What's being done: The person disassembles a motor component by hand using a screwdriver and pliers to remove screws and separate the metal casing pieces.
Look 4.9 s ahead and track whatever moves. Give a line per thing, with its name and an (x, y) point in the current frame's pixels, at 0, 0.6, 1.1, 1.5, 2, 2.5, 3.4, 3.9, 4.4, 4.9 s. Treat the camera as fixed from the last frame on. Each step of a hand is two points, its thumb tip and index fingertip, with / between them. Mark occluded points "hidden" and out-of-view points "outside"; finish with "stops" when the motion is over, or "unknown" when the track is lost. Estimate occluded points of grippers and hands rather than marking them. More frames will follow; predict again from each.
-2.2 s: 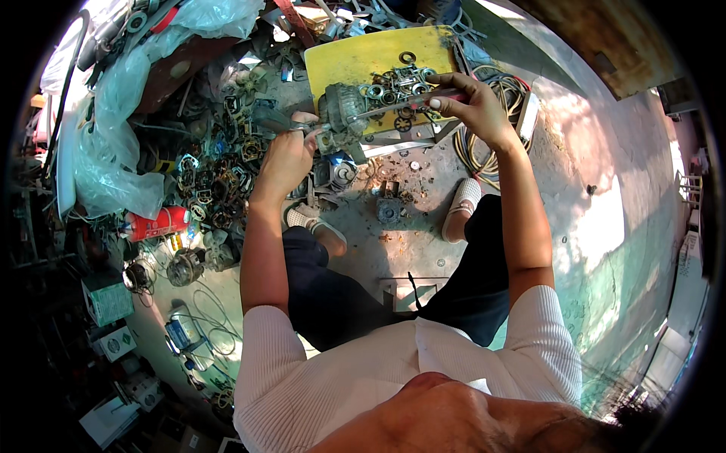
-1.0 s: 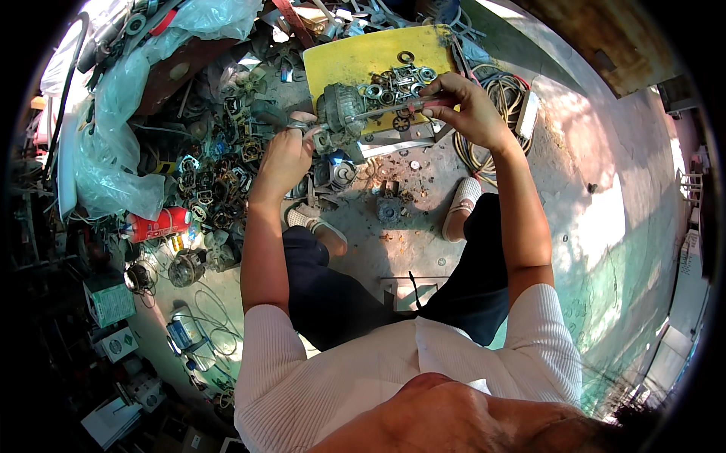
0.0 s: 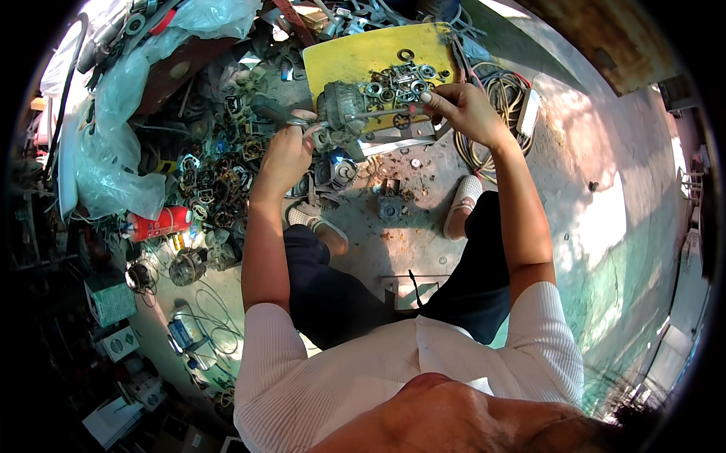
right hand: (422, 103)/(424, 105) (425, 94)/(428, 99) (423, 98)/(426, 97) (432, 80)/(431, 105) (427, 96)/(429, 96) (452, 87)/(443, 77) (463, 95)/(459, 81) (464, 100)/(462, 79) (466, 99)/(463, 81) (455, 98)/(458, 80)

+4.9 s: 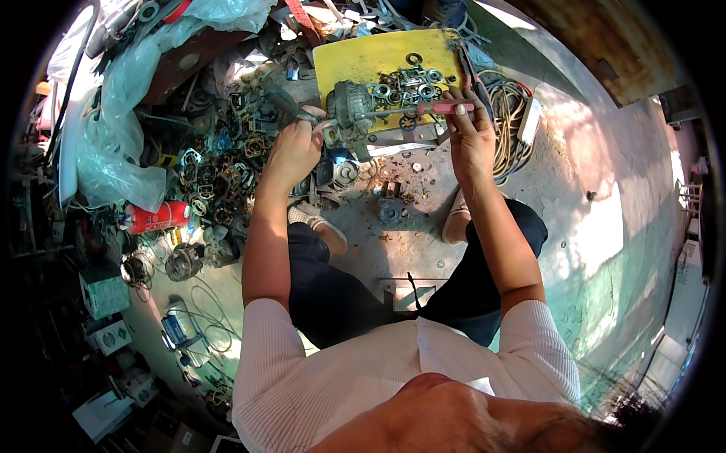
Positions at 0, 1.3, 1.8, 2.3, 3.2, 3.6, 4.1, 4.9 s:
left hand: (308, 133)/(316, 117) (313, 131)/(317, 116) (312, 130)/(316, 116) (316, 128)/(317, 115) (320, 125)/(318, 115) (320, 126)/(319, 115) (321, 124)/(319, 116) (314, 129)/(318, 116)

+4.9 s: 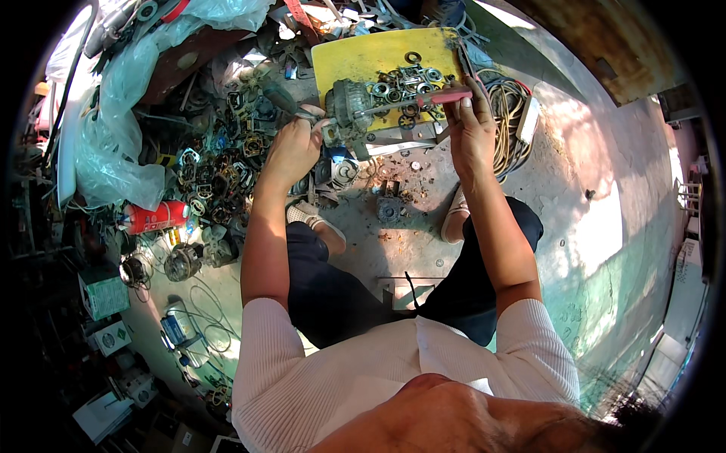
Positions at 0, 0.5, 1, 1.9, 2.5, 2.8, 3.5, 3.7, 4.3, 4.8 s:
red-handled screwdriver: (417, 101) (415, 100) (416, 100) (417, 99) (416, 104) (416, 101) (431, 152) hidden hidden hidden
dark green-handled wrench: (290, 104) (290, 106) (290, 105) (291, 106) (289, 107) (288, 107) (288, 96) (285, 90) (303, 91) (294, 97)
left hand: (313, 129)/(317, 115) (319, 125)/(316, 115) (320, 124)/(317, 114) (309, 131)/(316, 116) (309, 132)/(316, 117) (309, 132)/(316, 117) (316, 116)/(313, 113) (308, 118)/(312, 120) (321, 109)/(331, 115) (308, 110)/(322, 117)
right hand: (467, 93)/(465, 78) (465, 92)/(462, 79) (465, 94)/(465, 79) (471, 92)/(466, 76) (465, 94)/(464, 81) (462, 92)/(463, 80) (397, 106)/(395, 103) (368, 122)/(360, 106) (374, 116)/(368, 109) (375, 118)/(374, 110)

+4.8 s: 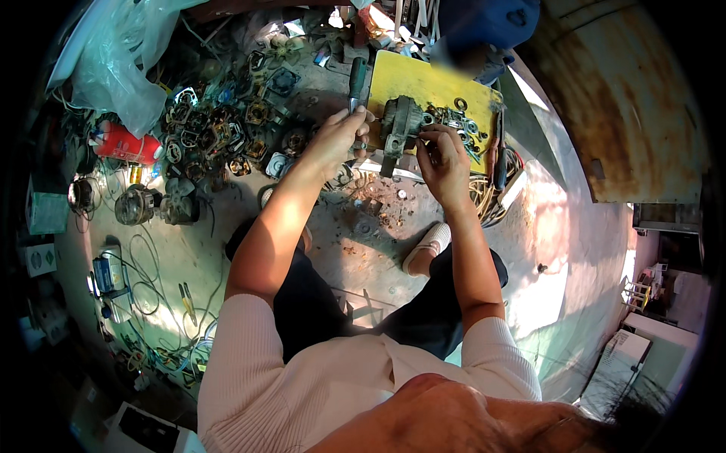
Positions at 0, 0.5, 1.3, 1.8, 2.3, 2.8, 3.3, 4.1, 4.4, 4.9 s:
red-handled screwdriver: hidden hidden (490, 140) (509, 154) (499, 152) (516, 157) (517, 156) (536, 161) (520, 152) (479, 127)
dark green-handled wrench: (356, 88) (351, 81) (474, 60) (474, 88) (477, 81) (472, 82) (483, 85) (493, 106) stops
left hand: (364, 108)/(371, 120) (350, 99)/(358, 111) (435, 56)/(446, 74) (456, 89)/(457, 91) (460, 79)/(466, 86) (458, 76)/(461, 82) (464, 88)/(461, 86) (490, 44)/(472, 36) (388, 31)/(376, 32) (347, 90)/(345, 88)
right hand: (420, 144)/(424, 137) (452, 138)/(458, 134) (520, 166)/(499, 146) (503, 167)/(494, 154) (491, 174)/(497, 153) (493, 176)/(502, 157) (513, 170)/(512, 155) (537, 176)/(527, 161) (522, 165)/(516, 151) (483, 144)/(487, 130)

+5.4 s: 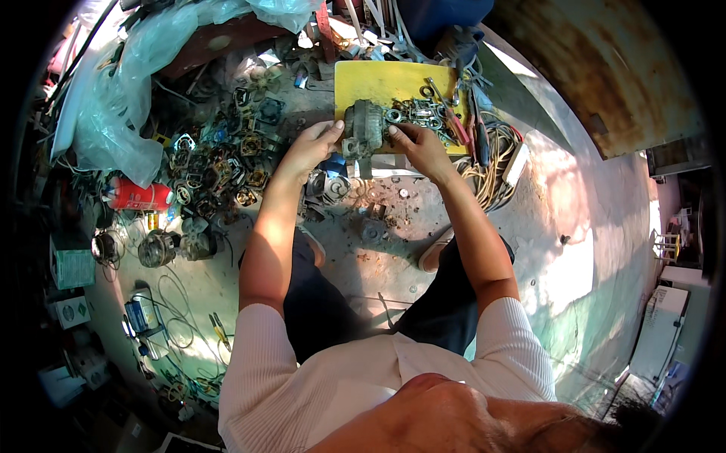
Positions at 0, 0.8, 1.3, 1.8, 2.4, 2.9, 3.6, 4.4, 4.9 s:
gray metal motor: (363, 127) (363, 129) (358, 138) (364, 149) (398, 179) (395, 191) (392, 196) (392, 196) (394, 202)
left hand: (342, 119)/(343, 125) (353, 125)/(352, 126) (327, 136)/(338, 135) (333, 166)/(336, 135) (387, 206)/(380, 167) (386, 222)/(382, 174) (381, 231)/(376, 173) (387, 230)/(378, 181) (388, 236)/(382, 185)
right hand: (391, 129)/(393, 130) (378, 131)/(377, 136) (398, 129)/(383, 132) (375, 171)/(384, 139) (394, 207)/(401, 164) (391, 218)/(397, 174) (392, 229)/(397, 172) (393, 227)/(394, 178) (398, 231)/(396, 187)

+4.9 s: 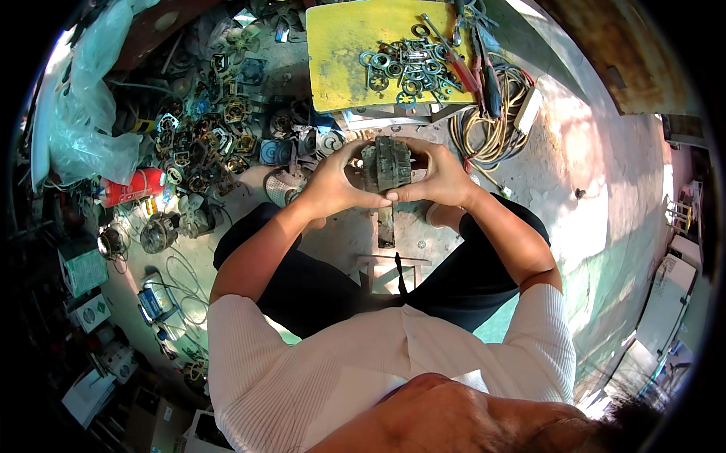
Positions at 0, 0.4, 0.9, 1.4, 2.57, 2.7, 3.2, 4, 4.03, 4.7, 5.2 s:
gray metal motor: (386, 165) (387, 169) (384, 166) (384, 167) (373, 169) (365, 164) (344, 157) (352, 124) (349, 120) (327, 68) (328, 66)
black-handled screwdriver: (489, 78) (489, 78) (489, 78) (489, 78) (448, 42) (421, 46) (425, 55) stops
red-handled pliers: (476, 62) (476, 62) (476, 62) (476, 62) (476, 62) (476, 62) (479, 60) (490, 61) (490, 60) (398, 69) (361, 67)
left hand: (383, 203)/(374, 142) (382, 205)/(376, 145) (380, 201)/(371, 141) (380, 200)/(368, 145) (380, 180)/(366, 153) (374, 176)/(358, 150) (354, 166)/(343, 152) (351, 129)/(343, 121) (347, 124)/(339, 117) (321, 54)/(320, 68) (301, 51)/(309, 64)
right hand: (394, 198)/(391, 143) (396, 200)/(392, 145) (387, 200)/(388, 141) (393, 196)/(386, 145) (447, 60)/(459, 59) (427, 61)/(442, 58) (475, 72)/(491, 69) (480, 67)/(497, 81) (482, 64)/(498, 80) (403, 98)/(394, 76) (374, 104)/(369, 66)

